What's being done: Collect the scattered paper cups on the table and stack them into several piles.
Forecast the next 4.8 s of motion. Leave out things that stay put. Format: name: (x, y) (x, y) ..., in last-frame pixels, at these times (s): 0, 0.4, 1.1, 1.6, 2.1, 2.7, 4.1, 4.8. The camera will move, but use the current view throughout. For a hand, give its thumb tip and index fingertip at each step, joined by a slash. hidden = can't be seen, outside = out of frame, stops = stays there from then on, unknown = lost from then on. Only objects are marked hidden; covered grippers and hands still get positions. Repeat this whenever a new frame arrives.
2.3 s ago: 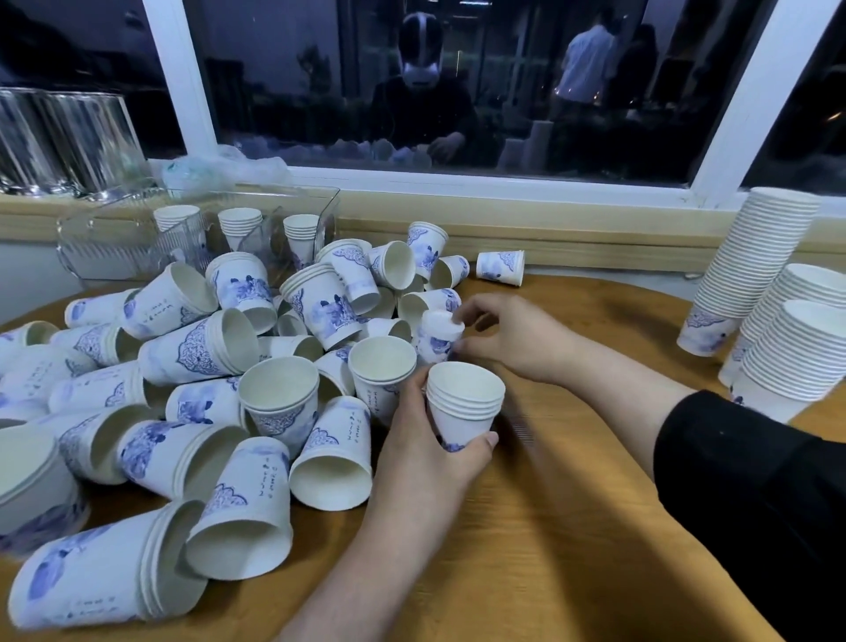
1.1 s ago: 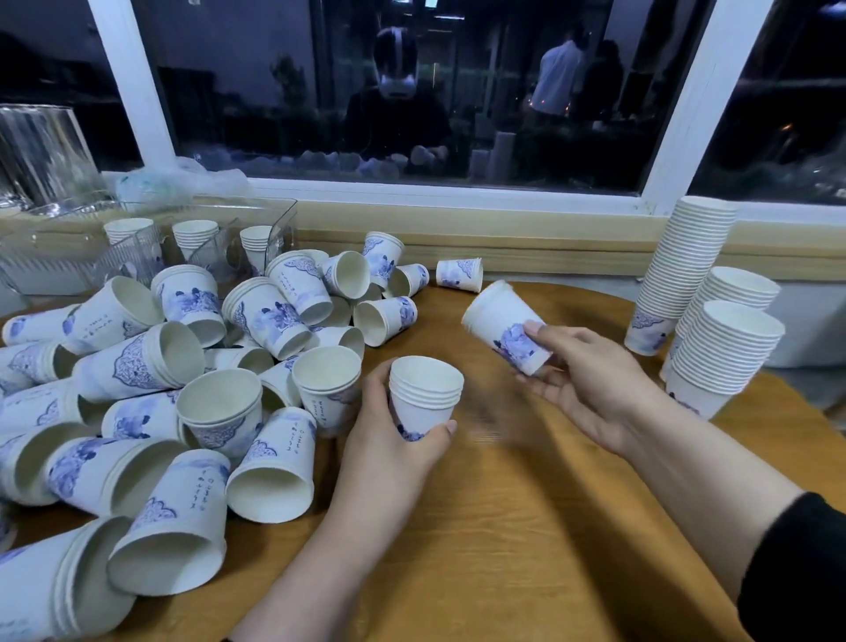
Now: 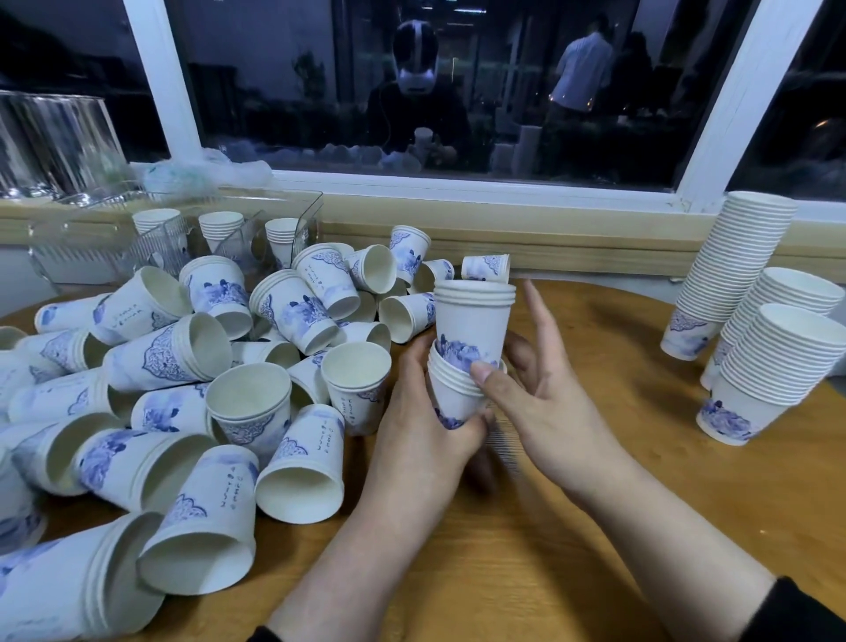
short stack of blue-patterned paper cups: (456, 393) (473, 395) (779, 455) outside (799, 280) hidden hidden hidden
nested paper cups with blue flowers: (472, 326) (481, 360) (808, 422) outside (816, 251) hidden hidden hidden
blue-patterned paper cup: (407, 315) (407, 315) (407, 315) (407, 315) (407, 315) (407, 315) (421, 310) (479, 305)
nested blue-patterned paper cups: (485, 269) (485, 269) (485, 269) (485, 269) (485, 269) (485, 269) (479, 269) (556, 277)
left hand: (487, 413)/(445, 339) (497, 420)/(458, 349) (723, 508)/(690, 419) (782, 450)/(705, 363) (787, 426)/(737, 361) (777, 399)/(710, 341) (431, 317)/(396, 289) (491, 306)/(491, 296)
right hand: (468, 366)/(526, 281) (476, 408)/(480, 347) (746, 461)/(829, 393) outside (785, 273)/(820, 239) outside (495, 277)/(488, 271) (589, 282)/(587, 267)

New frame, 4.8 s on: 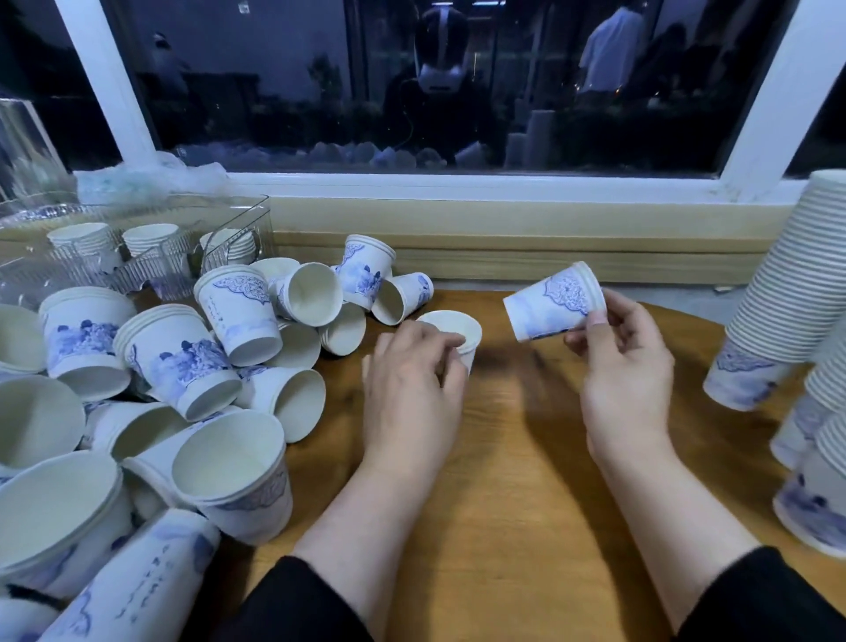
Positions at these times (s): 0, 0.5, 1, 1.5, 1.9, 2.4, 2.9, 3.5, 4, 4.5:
blue-patterned paper cup: (449, 342) (463, 343) (429, 335) (369, 335) (371, 335) (386, 334) (393, 328) (403, 328) (443, 337) (454, 326)
nested blue-patterned paper cups: (555, 302) (525, 286) (432, 300) hidden hidden hidden hidden hidden hidden hidden
nested paper cups with blue flowers: (365, 269) (365, 269) (365, 269) (365, 269) (371, 267) (438, 251) (398, 299) hidden hidden hidden
blue-patterned paper cup: (402, 297) (402, 297) (402, 297) (402, 297) (402, 297) (402, 297) (402, 297) (496, 271) (481, 315) (456, 292)
left hand: (455, 350)/(461, 333) (493, 370)/(450, 319) (465, 337)/(412, 302) (403, 338)/(353, 315) (405, 340)/(356, 313) (411, 346)/(371, 310) (422, 340)/(378, 310) (430, 344)/(386, 307) (444, 368)/(421, 301) (485, 356)/(443, 319)
right hand: (600, 311)/(595, 292) (575, 303)/(571, 284) (540, 317)/(521, 297) (411, 290)/(407, 258) (392, 273)/(388, 250) (477, 241)/(466, 229) (502, 265)/(489, 279) (532, 272)/(521, 262) (496, 296)/(481, 290) (491, 303)/(459, 308)

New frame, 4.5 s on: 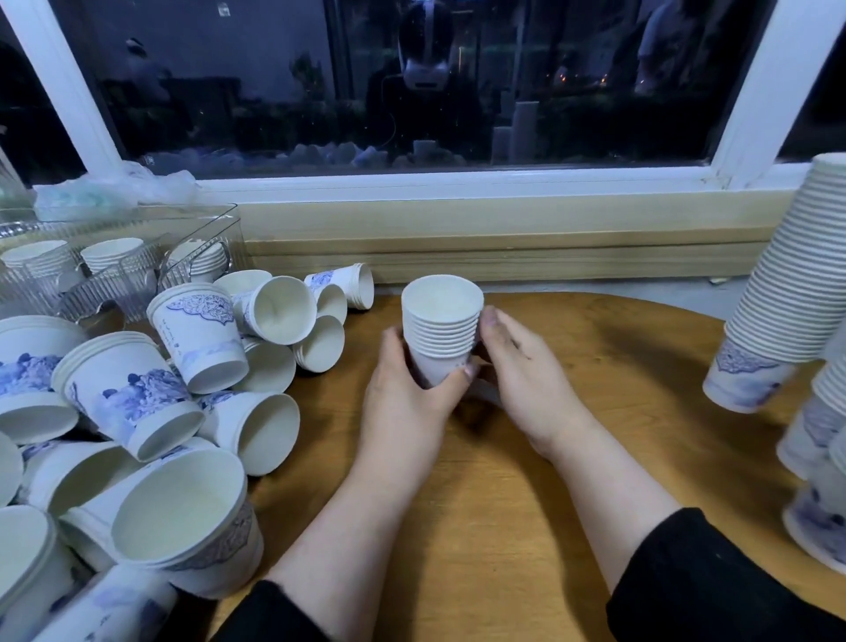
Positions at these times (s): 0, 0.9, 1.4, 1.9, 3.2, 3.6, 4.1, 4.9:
blue-patterned paper cup: (440, 338) (552, 349) (528, 337) (525, 334) (548, 356) (559, 346) (566, 377) (566, 377)
blue-patterned paper cup: (344, 287) (344, 287) (344, 287) (340, 281) (583, 279) (569, 295) hidden hidden
left hand: (476, 369)/(429, 330) (457, 352)/(441, 318) (438, 316)/(425, 298) (374, 307)/(369, 286) (593, 272)/(541, 281) (515, 370)/(496, 320) (458, 480)/(469, 427) outside
right hand: (479, 312)/(445, 318) (524, 362)/(571, 302) (510, 352)/(549, 299) (508, 346)/(547, 293) (523, 370)/(567, 311) (531, 369)/(576, 314) (572, 403)/(649, 342) outside/(116, 640)

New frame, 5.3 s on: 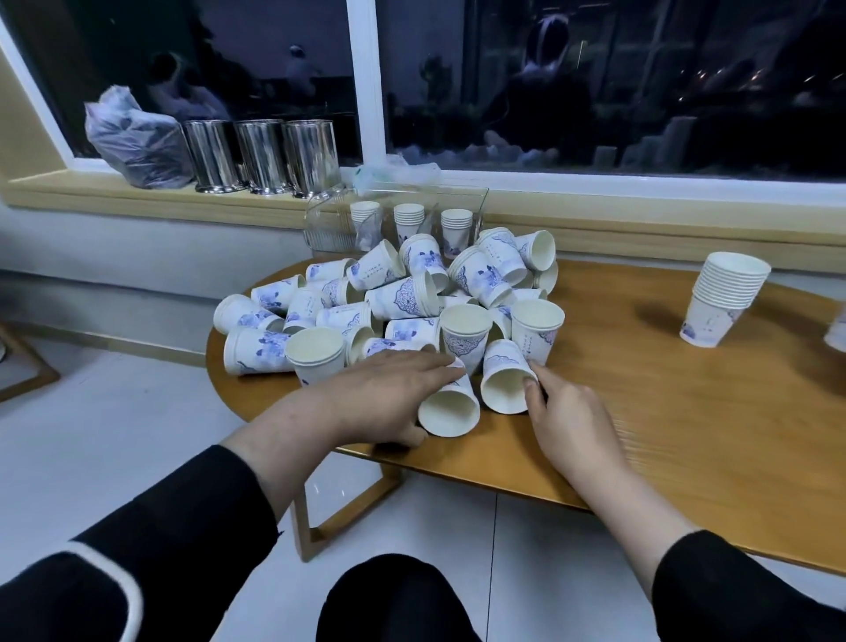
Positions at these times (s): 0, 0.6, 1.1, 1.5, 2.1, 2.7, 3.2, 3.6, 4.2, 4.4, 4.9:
paper cup with blue pattern and writing: (447, 400) (469, 406) (551, 389) (527, 372) (521, 363) (531, 360) (587, 365) (590, 370) (600, 366) (669, 370) (745, 359)
paper cup with blue pattern and writing: (506, 377) (532, 382) (606, 359) (528, 355) hidden hidden hidden hidden hidden hidden hidden
nested paper cups with blue lace pattern: (535, 331) (535, 331) (535, 331) (535, 331) (574, 283) (540, 337) hidden hidden hidden hidden hidden
nested paper cups with blue lace pattern: (465, 335) (465, 335) (465, 335) (465, 335) (465, 335) (465, 335) (477, 331) (580, 254) (603, 335) hidden hidden
blue-patterned paper cup: (513, 324) (513, 324) (513, 324) (513, 324) (513, 324) (513, 324) (513, 324) (513, 324) (513, 324) (513, 324) (616, 356)
left hand: (424, 428)/(464, 362) (456, 428)/(484, 377) (562, 419)/(552, 361) (554, 400)/(517, 347) (545, 387)/(507, 336) (506, 379)/(487, 327) (492, 339)/(478, 345) (584, 268)/(567, 279) (564, 285)/(558, 282) (571, 333)/(578, 295) (615, 380)/(646, 324)
right hand: (528, 381)/(519, 364) (567, 379)/(564, 397) (663, 350)/(633, 342) (619, 316)/(608, 312) (593, 283)/(589, 280) (536, 372)/(547, 365) (587, 376)/(591, 340) (579, 396)/(625, 326) (588, 386)/(631, 324) (649, 388)/(706, 327) (725, 377)/(782, 321)

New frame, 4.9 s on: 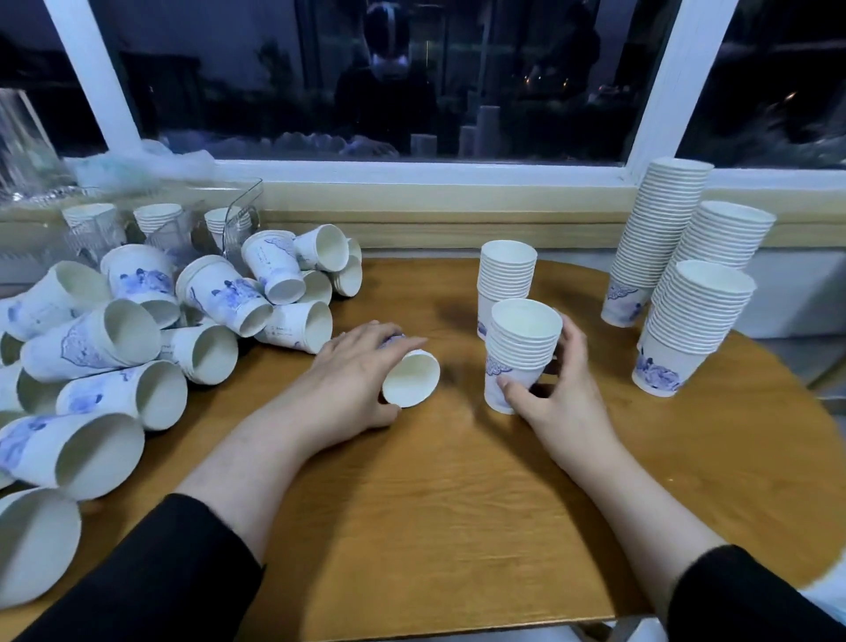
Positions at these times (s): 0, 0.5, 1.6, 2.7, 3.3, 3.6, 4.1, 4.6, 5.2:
paper cup with blue pattern and writing: (518, 359) (522, 345) (567, 289) (512, 239) stops
blue-patterned paper cup: (406, 371) (428, 321) (594, 239) hidden hidden hidden hidden hidden hidden
nested paper cups with blue flowers: (69, 453) (69, 453) (69, 453) (69, 453) (69, 453) (69, 453) (101, 450) (114, 398) (272, 404)
paper cup with blue flowers and writing: (296, 326) (296, 326) (296, 326) (296, 326) (296, 326) (296, 326) (299, 338) (306, 345) (311, 339)
left hand: (397, 406)/(423, 333) (403, 296)/(425, 287) (447, 311)/(453, 315) (453, 301)/(452, 277) (147, 329)/(154, 303) (99, 444)/(109, 374) (99, 446)/(115, 386) (107, 378)/(103, 346) (233, 351)/(259, 369)
right hand: (500, 385)/(543, 314) (504, 368)/(552, 299) (541, 310)/(605, 247) (523, 274)/(543, 261) (284, 357)/(294, 326) (291, 345)/(289, 335) (295, 346)/(290, 340) (310, 342)/(304, 338) (341, 354)/(327, 313)

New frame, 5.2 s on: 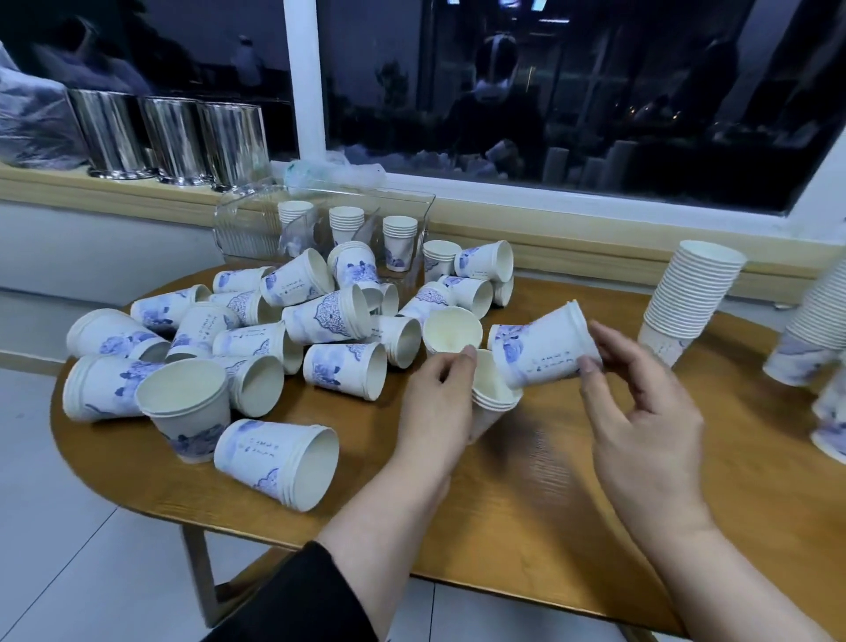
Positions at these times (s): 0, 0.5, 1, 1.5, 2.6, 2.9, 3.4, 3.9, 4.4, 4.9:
nested paper cups with blue flowers: (486, 394) (490, 386) (482, 378) (476, 370) (453, 368) (476, 360) (502, 381) (475, 388) (472, 407) (492, 408)
paper cup with blue flowers and writing: (542, 345) (530, 343) (529, 342) (491, 315) hidden hidden hidden hidden hidden hidden
nested paper cups with blue figures: (451, 334) (451, 334) (451, 334) (451, 334) (458, 317) (482, 331) hidden hidden hidden hidden
short stack of paper cups with flowers and writing: (276, 463) (276, 463) (276, 463) (276, 463) (276, 463) (276, 463) (276, 463) (298, 460) (351, 342) (511, 348)
left hand: (469, 343)/(484, 362) (519, 396)/(490, 348) (512, 404)/(473, 352) (507, 394)/(471, 340) (479, 394)/(440, 342) (489, 402)/(462, 334) (452, 395)/(466, 336) (307, 517)/(347, 404) (377, 356)/(337, 283) (536, 359)/(510, 334)
right hand: (585, 363)/(590, 326) (527, 387)/(495, 376) (536, 355)/(546, 349) (518, 301)/(505, 288) (481, 312)/(463, 307) (470, 374)/(478, 331) (479, 389)/(513, 329) (455, 394)/(490, 330) (446, 423)/(503, 328) (470, 416)/(498, 356)

